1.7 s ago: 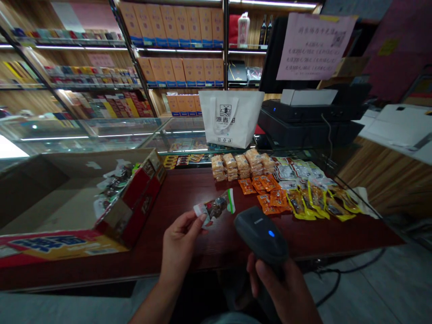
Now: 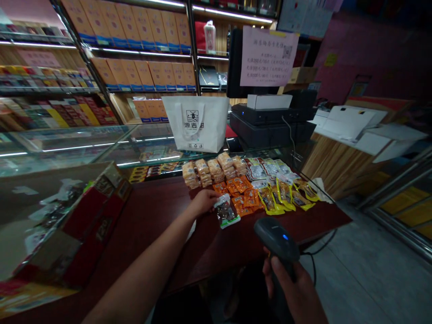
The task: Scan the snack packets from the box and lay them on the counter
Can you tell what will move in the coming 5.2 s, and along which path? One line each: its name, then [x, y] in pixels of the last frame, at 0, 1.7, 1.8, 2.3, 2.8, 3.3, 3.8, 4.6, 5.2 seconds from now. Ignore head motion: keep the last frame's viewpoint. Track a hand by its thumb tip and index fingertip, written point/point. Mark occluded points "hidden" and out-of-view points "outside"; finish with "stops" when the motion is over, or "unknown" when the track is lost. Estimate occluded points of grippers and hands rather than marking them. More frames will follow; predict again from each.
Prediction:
black handheld barcode scanner: [277, 240] hidden hidden hidden [234, 228] [232, 226] [233, 227] [237, 225] [228, 251]
clear green-edged snack packet: hidden [61, 200] [63, 199] [24, 195] [154, 216] [197, 238] [200, 263] [204, 252] [188, 225]
left hand: [221, 200]/[222, 201] [55, 206]/[41, 211] [67, 201]/[52, 207] [34, 182]/[19, 196] [141, 224]/[137, 227] [193, 249]/[185, 248] [195, 268]/[188, 264] [199, 260]/[183, 266] [185, 235]/[172, 242]

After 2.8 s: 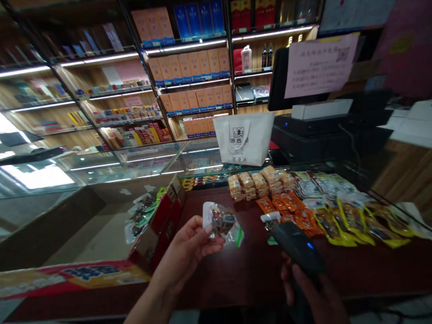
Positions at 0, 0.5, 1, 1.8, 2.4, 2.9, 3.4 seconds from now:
black handheld barcode scanner: [298, 248] [297, 246] [302, 247] [301, 245] [294, 274] [291, 271] [317, 272]
clear green-edged snack packet: [223, 222] [260, 251] [267, 280] [266, 268] [246, 235] [246, 235] [260, 227]
left hand: [216, 228]/[209, 229] [262, 263]/[248, 258] [264, 283]/[252, 277] [265, 275]/[246, 277] [245, 245]/[231, 248] [245, 245]/[231, 250] [260, 224]/[252, 223]
right hand: [292, 264]/[283, 273] [281, 268]/[287, 281] [291, 277]/[284, 268] [286, 262]/[289, 252] [286, 302]/[288, 302] [284, 297]/[291, 313] [313, 295]/[314, 312]

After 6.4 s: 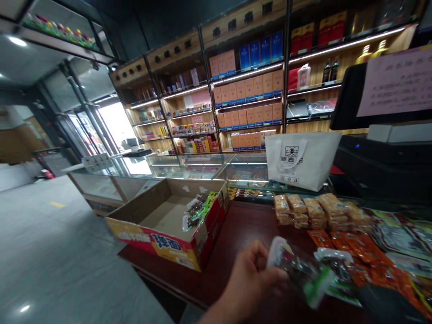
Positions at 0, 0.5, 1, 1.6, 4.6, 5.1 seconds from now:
clear green-edged snack packet: [298, 270] outside [310, 284] [299, 260] hidden hidden
clear green-edged snack packet: hidden hidden hidden hidden [196, 210] [202, 187]
left hand: [288, 271]/[266, 262] outside [307, 297]/[286, 296] [300, 275]/[285, 274] [198, 192]/[197, 195] [202, 181]/[196, 187]

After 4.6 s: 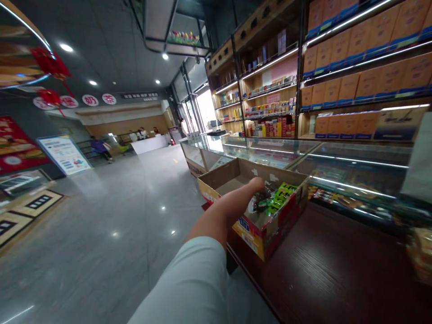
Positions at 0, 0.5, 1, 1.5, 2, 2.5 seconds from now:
clear green-edged snack packet: [265, 192] [282, 170] outside hidden outside outside
left hand: [270, 174]/[267, 176] [280, 164]/[273, 169] outside/[392, 292] outside outside outside

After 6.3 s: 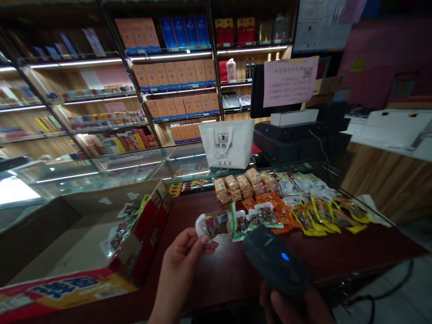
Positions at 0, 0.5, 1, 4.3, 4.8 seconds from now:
black handheld barcode scanner: hidden hidden [297, 249] hidden [279, 245]
clear green-edged snack packet: [215, 225] [223, 226] [211, 220] [238, 221] [238, 221]
clear green-edged snack packet: hidden hidden hidden [109, 205] [224, 244]
left hand: [209, 237]/[207, 238] [214, 239]/[213, 246] [206, 229]/[202, 227] [102, 206]/[103, 210] [208, 232]/[205, 236]

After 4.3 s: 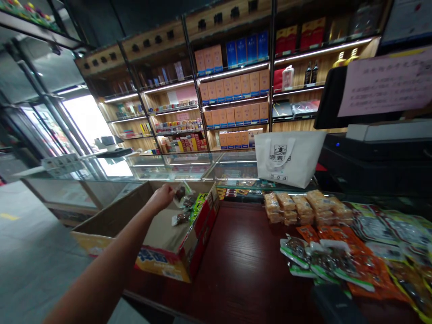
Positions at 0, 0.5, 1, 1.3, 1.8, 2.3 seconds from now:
black handheld barcode scanner: hidden [378, 311] outside outside outside outside
clear green-edged snack packet: [180, 193] [294, 274] [336, 306] [331, 302] [296, 252] [296, 250]
left hand: [176, 193]/[176, 196] [275, 252]/[269, 255] [339, 323]/[321, 290] [326, 308]/[311, 301] [294, 265]/[283, 264] [292, 262]/[282, 261]

